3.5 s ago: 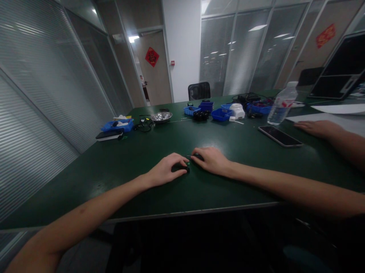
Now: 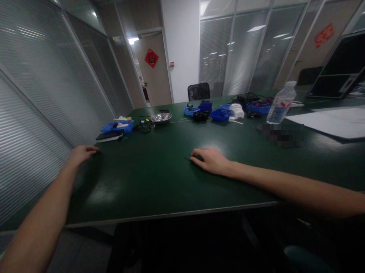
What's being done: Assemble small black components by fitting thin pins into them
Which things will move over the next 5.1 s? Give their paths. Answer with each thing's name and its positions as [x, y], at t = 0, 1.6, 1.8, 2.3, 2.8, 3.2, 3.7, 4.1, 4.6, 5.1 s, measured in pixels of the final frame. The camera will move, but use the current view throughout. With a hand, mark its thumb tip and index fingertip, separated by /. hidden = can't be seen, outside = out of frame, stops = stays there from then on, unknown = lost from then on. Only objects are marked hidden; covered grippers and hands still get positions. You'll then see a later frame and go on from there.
small black oval component: [96, 152] hidden [98, 153] [171, 160] [178, 163] [179, 163] [180, 165] [181, 166] [178, 164] [181, 165]
black component with thin metal pin: [197, 158] [197, 157] [197, 158] [197, 157] [198, 160] [197, 161] [191, 164] [192, 164] [196, 160] [199, 157]
right hand: [192, 159]/[192, 158] [192, 160]/[192, 158] [192, 160]/[192, 158] [192, 160]/[192, 158] [192, 163]/[191, 161] [192, 165]/[190, 162] [191, 168]/[188, 165] [190, 168]/[187, 166] [191, 162]/[190, 161] [193, 158]/[193, 157]

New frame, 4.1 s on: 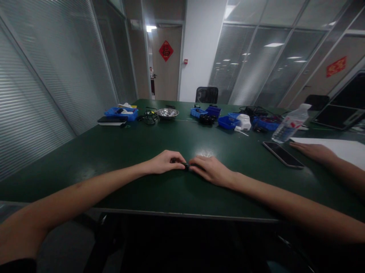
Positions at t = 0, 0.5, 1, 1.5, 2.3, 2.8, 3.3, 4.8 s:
small black oval component: [183, 165] [180, 163] [183, 165] [110, 132] [102, 134] stops
black component with thin metal pin: [194, 166] [199, 162] stops
left hand: [185, 168]/[186, 166] [185, 171]/[190, 160] [186, 169]/[190, 166] [117, 133]/[116, 132] [102, 132]/[104, 132] [101, 131]/[102, 130] [98, 128]/[97, 129] [102, 135]/[100, 135]
right hand: [192, 169]/[189, 166] [194, 164]/[192, 162] [196, 160]/[195, 159] stops

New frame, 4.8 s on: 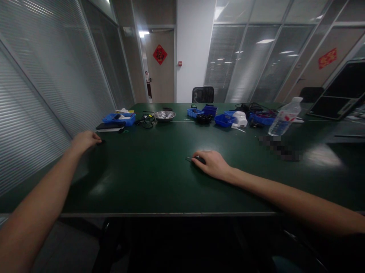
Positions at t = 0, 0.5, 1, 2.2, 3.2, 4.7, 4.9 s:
small black oval component: [101, 142] [101, 141] [102, 141] [118, 137] [182, 163] stops
left hand: [102, 141]/[100, 141] [101, 141]/[98, 141] [107, 139]/[100, 143] [119, 138]/[118, 139] [182, 165]/[185, 160] [185, 168]/[189, 158] [184, 168]/[189, 157]

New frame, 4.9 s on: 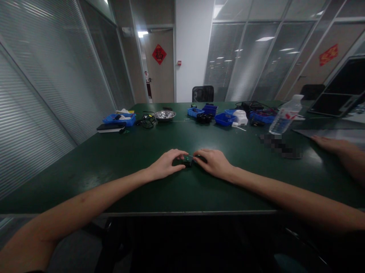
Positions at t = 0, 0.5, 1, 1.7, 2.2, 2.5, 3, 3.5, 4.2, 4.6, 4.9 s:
small black oval component: [184, 162] [184, 164] [149, 144] [109, 139] stops
left hand: [185, 167]/[190, 157] [189, 169]/[193, 161] [152, 148]/[155, 145] [113, 142]/[113, 139] [110, 142]/[108, 140] stops

